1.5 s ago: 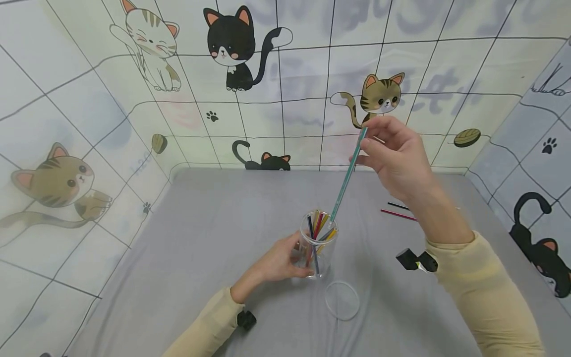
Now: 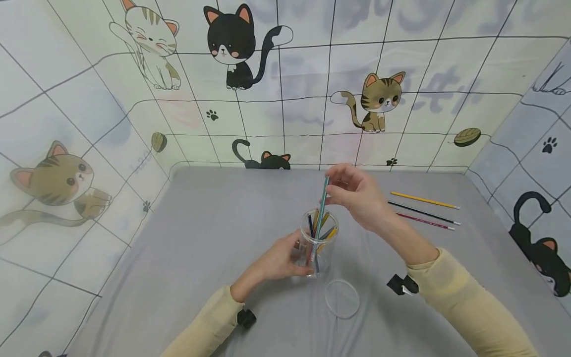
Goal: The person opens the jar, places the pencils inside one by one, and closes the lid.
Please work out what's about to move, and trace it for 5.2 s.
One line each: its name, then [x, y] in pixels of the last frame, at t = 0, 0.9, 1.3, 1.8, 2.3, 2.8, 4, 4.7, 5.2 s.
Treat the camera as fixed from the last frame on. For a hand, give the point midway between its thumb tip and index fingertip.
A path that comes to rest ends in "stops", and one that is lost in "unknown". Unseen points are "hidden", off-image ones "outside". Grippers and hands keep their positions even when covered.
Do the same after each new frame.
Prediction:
teal pencil: [320, 218] [325, 250] stops
right hand: [328, 185] [346, 187] [358, 192] [375, 195] [389, 197] [397, 198] [397, 201] [394, 205] [394, 211]

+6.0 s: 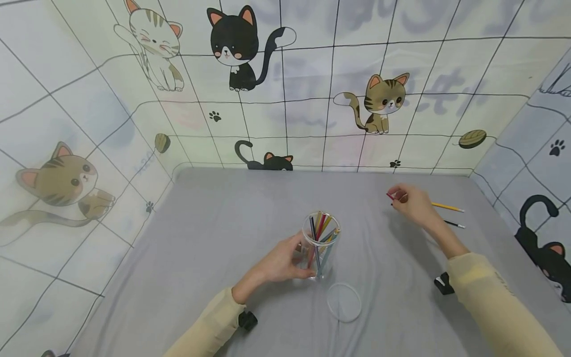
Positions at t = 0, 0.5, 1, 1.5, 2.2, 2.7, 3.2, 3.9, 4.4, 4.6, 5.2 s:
red pencil: [415, 218] [406, 215] [404, 213] [399, 211] [386, 201] [381, 196] [375, 190] [364, 178] [351, 178] [342, 185] [327, 206]
right hand: [395, 199] [391, 192] [391, 189] [387, 184] [381, 171] [379, 163] [376, 154] [377, 138] [369, 140] [360, 149] [343, 172]

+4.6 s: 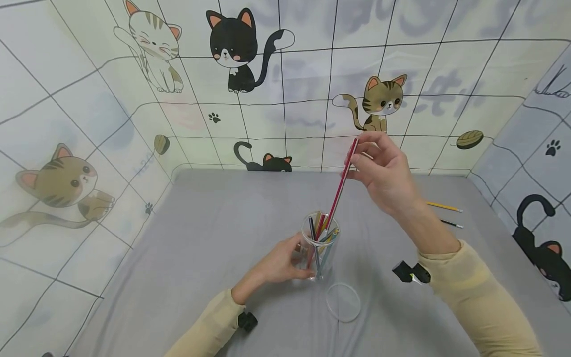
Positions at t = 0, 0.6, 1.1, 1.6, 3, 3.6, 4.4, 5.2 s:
red pencil: [341, 185] [326, 206] [319, 220] [309, 243] stops
right hand: [358, 149] [342, 173] [335, 187] [332, 194] [377, 189] [390, 190] [400, 191] [405, 192]

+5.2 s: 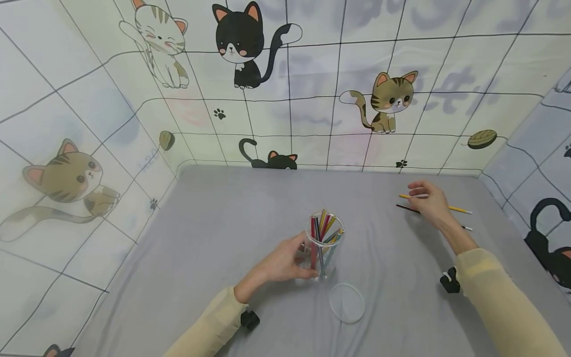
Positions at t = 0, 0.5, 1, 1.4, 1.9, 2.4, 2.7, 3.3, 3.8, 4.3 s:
black pencil: [434, 217] [434, 217] [434, 217] [434, 219] [430, 227] [416, 216] [406, 209] [395, 200] [390, 195] [383, 187]
right hand: [413, 193] [411, 195] [408, 199] [406, 203] [405, 205] [401, 187] [397, 175] [389, 160] [385, 154] [384, 143]

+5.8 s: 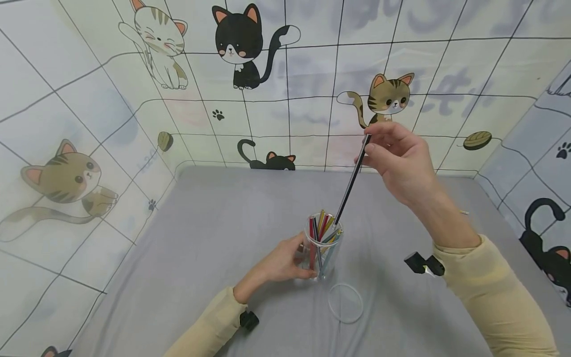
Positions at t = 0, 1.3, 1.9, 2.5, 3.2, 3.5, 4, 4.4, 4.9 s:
black pencil: [352, 181] [327, 239] stops
right hand: [370, 139] [335, 177] [350, 173] [360, 171] [373, 171] [379, 171] [389, 174] [395, 176] [402, 178]

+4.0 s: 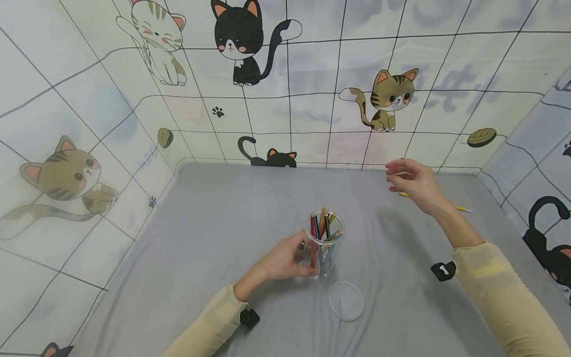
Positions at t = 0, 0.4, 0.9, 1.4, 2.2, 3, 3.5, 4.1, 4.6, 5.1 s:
right hand: [391, 173] [397, 175] [405, 176] [407, 178] [409, 185] [411, 186] [413, 191] [410, 194] [411, 184] [405, 177]

